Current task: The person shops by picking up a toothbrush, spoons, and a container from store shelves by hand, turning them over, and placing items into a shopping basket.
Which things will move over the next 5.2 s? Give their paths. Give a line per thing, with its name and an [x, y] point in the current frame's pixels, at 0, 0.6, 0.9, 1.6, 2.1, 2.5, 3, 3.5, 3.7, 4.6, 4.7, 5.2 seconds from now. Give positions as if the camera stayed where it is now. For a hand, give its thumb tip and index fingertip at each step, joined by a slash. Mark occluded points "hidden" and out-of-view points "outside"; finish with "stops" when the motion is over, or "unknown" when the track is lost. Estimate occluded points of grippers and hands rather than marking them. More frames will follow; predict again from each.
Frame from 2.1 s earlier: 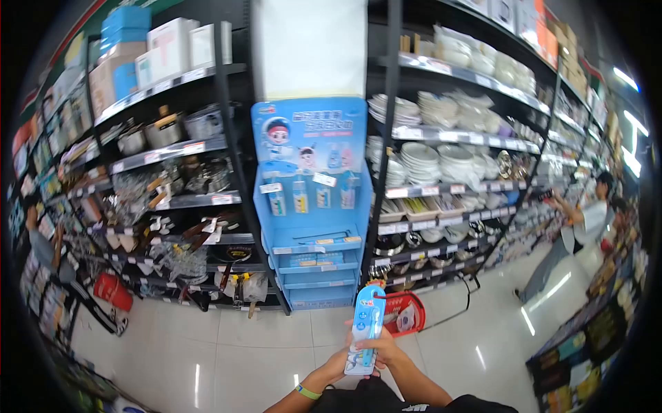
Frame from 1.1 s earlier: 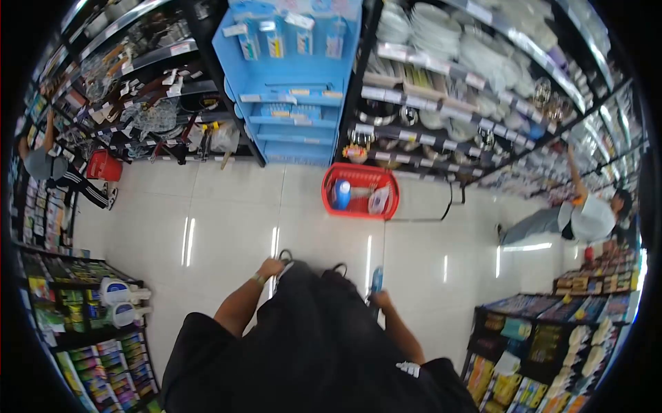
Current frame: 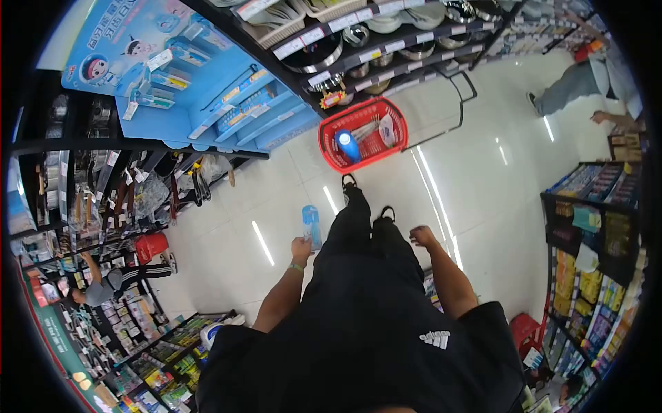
blue toothbrush pack: [311, 227] [338, 165] [348, 174] [373, 160] [392, 146] [387, 141] [375, 136] [377, 132] [375, 126] [365, 135] [365, 135] [363, 126]
left hand: [312, 237]/[308, 238] [324, 168]/[327, 169] [332, 173]/[338, 174] [353, 157]/[361, 160] [380, 146]/[384, 152] [389, 149]/[388, 153] [376, 138]/[375, 141] [374, 126]/[376, 126] [380, 117]/[380, 115] [372, 131]/[370, 126] [372, 128]/[370, 124] [370, 136]/[368, 135]
right hand: [411, 232]/[409, 232] [396, 205]/[399, 205] [395, 205]/[394, 202] [399, 155]/[399, 152] [406, 153]/[408, 157] [397, 154]/[397, 159] [379, 145]/[380, 148] [386, 140]/[386, 132] [383, 132]/[382, 130] [373, 134]/[373, 135] stops

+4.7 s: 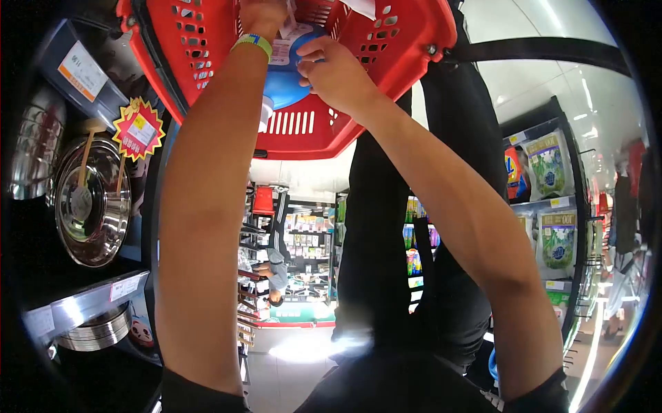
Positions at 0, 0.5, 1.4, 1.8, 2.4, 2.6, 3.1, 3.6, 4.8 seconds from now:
blue toothbrush pack: [288, 19] [258, 4] [271, 3] stops
left hand: outside [297, 7]/[290, 5] [360, 355]/[372, 336] [288, 369]/[298, 359] [331, 295]/[332, 291] [329, 311]/[331, 307] [341, 318]/[344, 312] [389, 381]/[394, 369] [432, 333]/[435, 325]
right hand: [302, 63]/[302, 54] [305, 54]/[301, 48] [517, 294]/[514, 279] [474, 379]/[475, 367] [444, 395]/[445, 384] [428, 402]/[427, 394] [480, 395]/[478, 389] [535, 365]/[532, 356] [573, 373]/[572, 363]

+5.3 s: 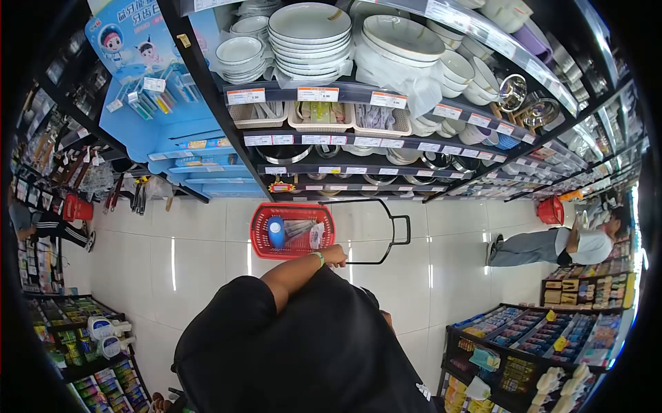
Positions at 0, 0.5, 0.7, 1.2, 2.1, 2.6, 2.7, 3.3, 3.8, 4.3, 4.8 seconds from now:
red shopping basket with black handle: [293, 230] [293, 230] [293, 230] [293, 230] [293, 230] [293, 233] [292, 232] [302, 231] [338, 233] [364, 235] [360, 231]
left hand: [345, 259]/[342, 266] [287, 268]/[288, 272] [290, 276]/[288, 280] [340, 248]/[340, 252] [366, 304]/[366, 304] [360, 324]/[361, 325] [351, 327]/[345, 326] [377, 301]/[376, 302] [376, 291]/[373, 293] [372, 291]/[369, 292] [380, 276]/[379, 278]
right hand: [375, 312]/[372, 311] [383, 287]/[382, 289] [380, 266]/[380, 267] [400, 257]/[398, 258] [419, 243]/[419, 239] [405, 226]/[405, 224] [400, 225]/[400, 226] [411, 221]/[410, 225] [447, 226]/[446, 226] [466, 234]/[466, 234] [461, 252]/[459, 254]

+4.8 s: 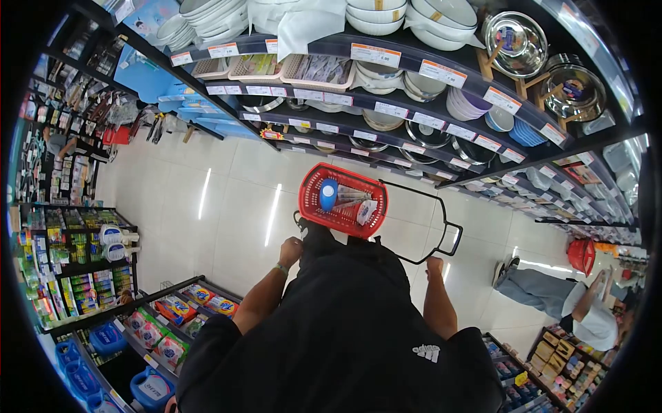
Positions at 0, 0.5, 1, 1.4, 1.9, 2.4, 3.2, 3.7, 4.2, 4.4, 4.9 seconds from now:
left hand: [302, 244]/[303, 246] [309, 231]/[310, 231] [298, 244]/[301, 247] [278, 242]/[280, 242] [240, 234]/[243, 235] [224, 240]/[228, 241] [209, 225]/[212, 226] [206, 167]/[210, 167] [201, 147]/[204, 149] [204, 158]/[206, 159] [179, 165]/[183, 162]
right hand: [430, 258]/[427, 260] [390, 260]/[391, 258] [389, 240]/[387, 240] [358, 233]/[356, 234] [310, 226]/[310, 225] [275, 200]/[274, 197] [198, 73]/[202, 67] [207, 62]/[215, 58] [210, 66]/[221, 63] [198, 60]/[207, 61] [188, 67]/[187, 74]

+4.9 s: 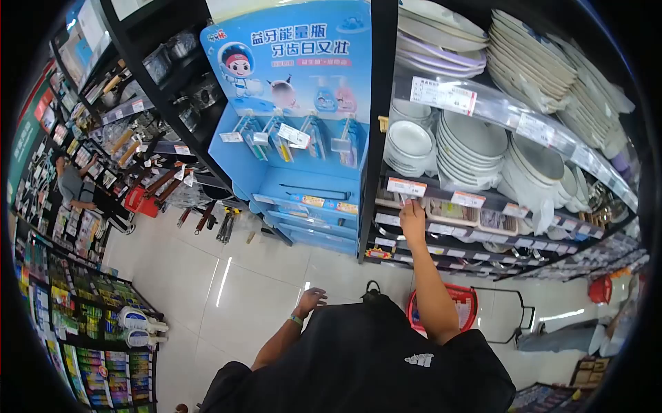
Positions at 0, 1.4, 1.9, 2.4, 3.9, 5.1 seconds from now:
white ceramic spoon: [413, 204] [455, 348] [488, 344] [495, 338] [408, 304] [425, 285]
left hand: [324, 296]/[326, 293] [446, 338]/[466, 337] [519, 358]/[523, 329] [518, 341]/[521, 329] [421, 323]/[426, 281] [428, 306]/[444, 268]
right hand: [409, 199]/[401, 206] [451, 356]/[435, 366] [472, 351]/[472, 346] [483, 349]/[472, 344] [424, 321]/[410, 336] [437, 305]/[420, 323]

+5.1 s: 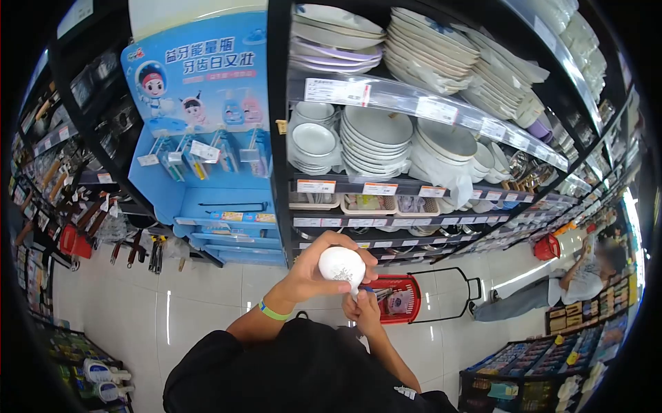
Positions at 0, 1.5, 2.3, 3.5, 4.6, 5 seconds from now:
white ceramic spoon: [345, 272] [336, 277] [358, 277] [424, 272] [422, 301] [395, 308]
left hand: [349, 288]/[354, 248] [326, 266]/[343, 247] [355, 287]/[362, 241] [442, 284]/[440, 255] [423, 302]/[419, 304] [395, 307]/[393, 310]
right hand: [366, 290]/[356, 311] [361, 296]/[354, 312] [375, 298]/[364, 312] [434, 287]/[422, 303] [422, 312]/[417, 313] [385, 313]/[381, 315]

